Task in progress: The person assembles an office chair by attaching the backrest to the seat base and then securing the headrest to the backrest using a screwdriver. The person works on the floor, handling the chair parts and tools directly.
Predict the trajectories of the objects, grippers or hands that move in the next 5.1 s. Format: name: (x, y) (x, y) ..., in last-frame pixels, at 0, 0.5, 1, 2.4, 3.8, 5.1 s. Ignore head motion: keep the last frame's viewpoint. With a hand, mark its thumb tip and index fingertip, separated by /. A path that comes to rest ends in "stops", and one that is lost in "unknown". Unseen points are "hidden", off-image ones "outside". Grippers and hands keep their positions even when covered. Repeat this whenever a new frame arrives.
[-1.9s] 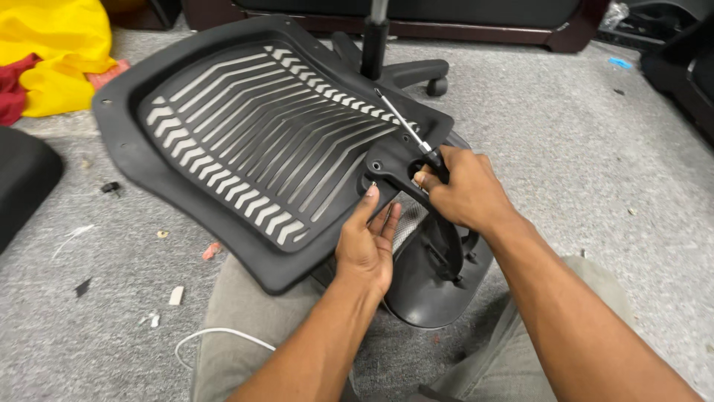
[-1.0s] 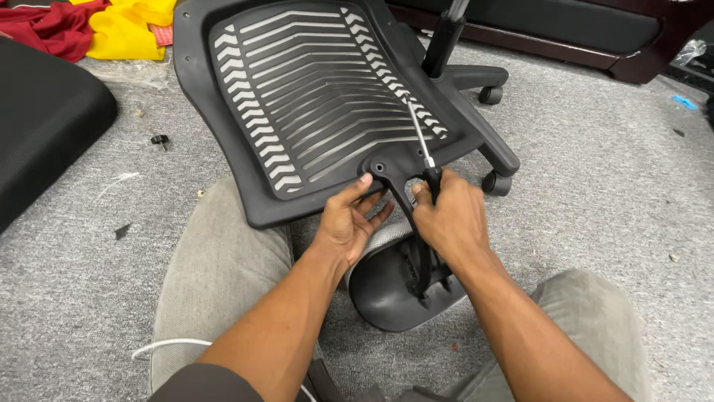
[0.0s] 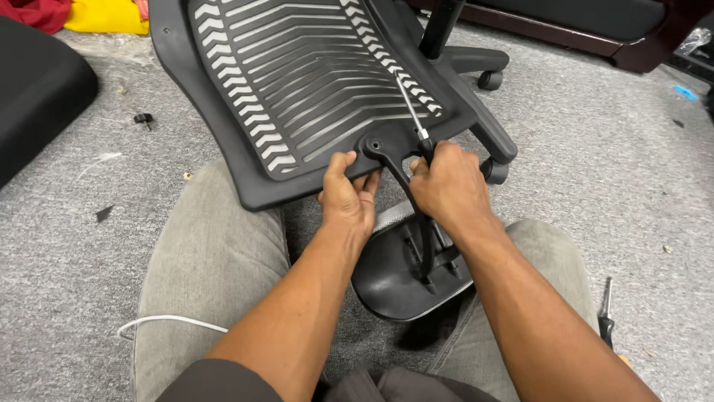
black slotted chair backrest: (310, 80) (306, 80) (308, 78) (292, 86) (296, 75) (293, 69)
headrest with black bracket: (408, 255) (409, 250) (417, 247) (427, 237) stops
black-handled screwdriver: (423, 136) (412, 131) (409, 124) (380, 84) (421, 107) (404, 80)
left hand: (350, 153)/(352, 153) (358, 143)/(353, 146) (367, 143)/(358, 146) (363, 136)/(351, 144) (377, 142)/(352, 146) (374, 144)/(345, 143)
right hand: (412, 163)/(433, 161) (410, 161)/(431, 159) (411, 157)/(429, 155) (376, 128)/(376, 119) (442, 119)/(438, 105) (420, 23)/(451, 47)

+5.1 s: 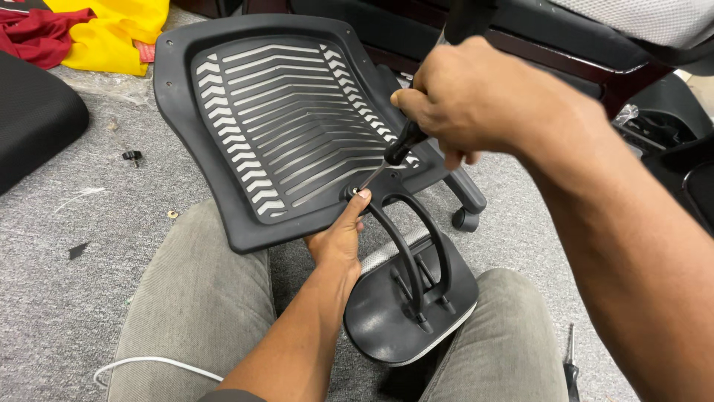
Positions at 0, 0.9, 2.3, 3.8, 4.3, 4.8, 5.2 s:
black slotted chair backrest: (299, 125) (290, 121) (307, 124) (316, 129) stops
headrest with black bracket: (411, 285) (392, 281) (392, 254) (399, 253) (398, 250) (406, 251) (411, 249)
black-handled screwdriver: (399, 147) (406, 149) (456, 184) (441, 155) (565, 215) (594, 314) (583, 316)
small brass screw: (354, 192) (360, 195) (392, 198) (409, 195) (531, 240) (566, 331) hidden
left hand: (368, 196)/(341, 192) (370, 199)/(348, 198) (298, 147)/(309, 164) (387, 185)/(390, 194) (383, 189)/(378, 195) (394, 204)/(391, 199) (400, 203)/(397, 199)
right hand: (415, 105)/(441, 123) (415, 135)/(432, 118) (426, 223)/(438, 220) (413, 203)/(421, 198) (533, 250)/(539, 241) (566, 339)/(573, 337) (564, 341)/(573, 341)

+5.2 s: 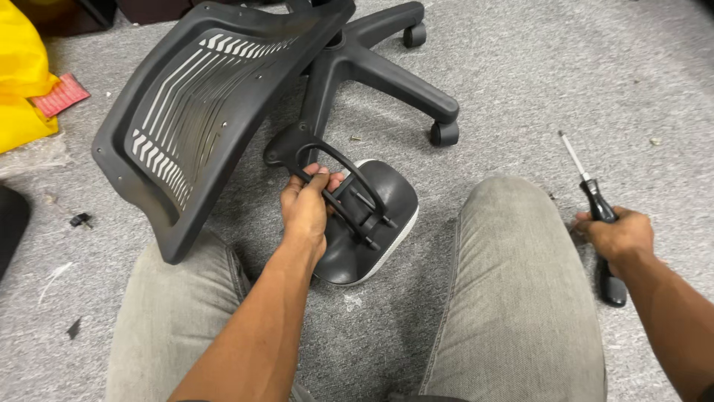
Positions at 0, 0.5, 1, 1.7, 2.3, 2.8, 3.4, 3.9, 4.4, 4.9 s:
black slotted chair backrest: (206, 117) (206, 117) (206, 117) (206, 117) (206, 117) (206, 117) (206, 117) (206, 117) (198, 149) (191, 159)
headrest with black bracket: (359, 212) (361, 208) (362, 208) (363, 211) (362, 212) (369, 221) (385, 240) (353, 249) (361, 244) (345, 260)
black-handled screwdriver: (591, 190) (568, 165) (560, 168) (567, 189) (551, 228) stops
black-handled screwdriver: (611, 285) (611, 285) (611, 285) (611, 285) (611, 285) (610, 271) (531, 193) (328, 253) (316, 257) (296, 276)
left hand: (323, 170)/(323, 165) (326, 167)/(326, 163) (328, 168)/(329, 165) (330, 170)/(330, 167) (332, 171)/(332, 168) (352, 192)/(347, 181) (349, 217)/(343, 204) (322, 216)/(326, 208) (270, 211)/(278, 212) (262, 224)/(259, 230)
right hand: (576, 226)/(587, 221) (554, 200)/(566, 203) (554, 199)/(567, 205) (552, 221)/(559, 212) (621, 236)/(627, 234) (607, 256)/(622, 268) (517, 156)/(528, 161) (359, 202)/(380, 198) (373, 199)/(391, 190) (360, 207)/(376, 202)

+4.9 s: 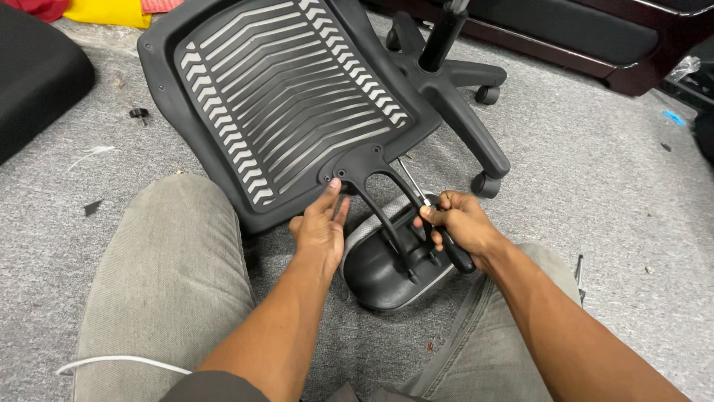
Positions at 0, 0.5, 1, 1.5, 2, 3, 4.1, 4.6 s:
black slotted chair backrest: (288, 106) (284, 104) (283, 104) (281, 103) (283, 103) (282, 103) (279, 110) (272, 109)
black-handled screwdriver: (435, 219) (421, 231) (435, 202) (416, 187) (436, 207) (424, 277) (415, 234) (415, 234)
small metal screw: hidden hidden hidden hidden hidden hidden (401, 175) (327, 168)
right hand: (424, 207)/(442, 208) (410, 215)/(431, 216) (440, 206)/(441, 197) (425, 174)/(423, 173) (438, 216)/(451, 208) (417, 273)/(440, 260) (400, 172)/(404, 166) (335, 167)/(334, 165)

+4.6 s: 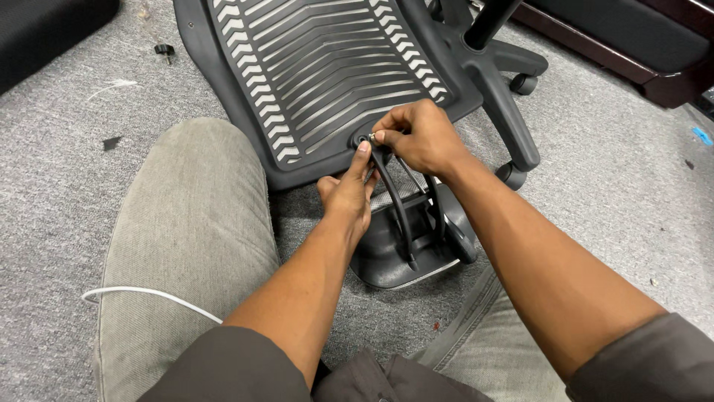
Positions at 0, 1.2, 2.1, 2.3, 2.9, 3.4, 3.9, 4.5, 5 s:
black slotted chair backrest: (326, 65) (322, 68) (325, 66) (325, 69) (313, 69) (305, 72) stops
black-handled screwdriver: (444, 221) (444, 221) (512, 114) (468, 72) (385, 92) (370, 96) (376, 84) (375, 104) (379, 101)
small metal screw: (370, 137) (358, 140) (359, 138) (360, 139) (361, 141) stops
right hand: (380, 137)/(379, 136) (366, 129)/(367, 126) (519, 122)/(530, 92) (480, 85)/(496, 40) (405, 95)/(390, 59) (391, 94)/(370, 66) (364, 73)/(361, 34) (355, 66)/(410, 56) (392, 109)/(377, 88)

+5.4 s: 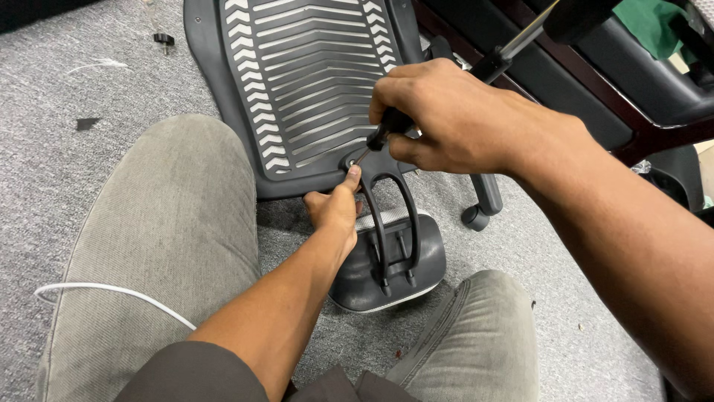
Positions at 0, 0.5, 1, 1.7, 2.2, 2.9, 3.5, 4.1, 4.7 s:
black-handled screwdriver: (382, 133) (384, 138) (381, 130) (371, 124) (388, 124) (376, 138) (385, 124) (381, 124) (384, 115)
right hand: (398, 140)/(383, 118) (381, 125)/(421, 119) (391, 132)/(398, 114) (374, 132)/(377, 102) (400, 135)/(392, 108) (384, 140)/(380, 125) (395, 131)/(392, 103) (382, 132)/(385, 106) (390, 126)/(387, 96)

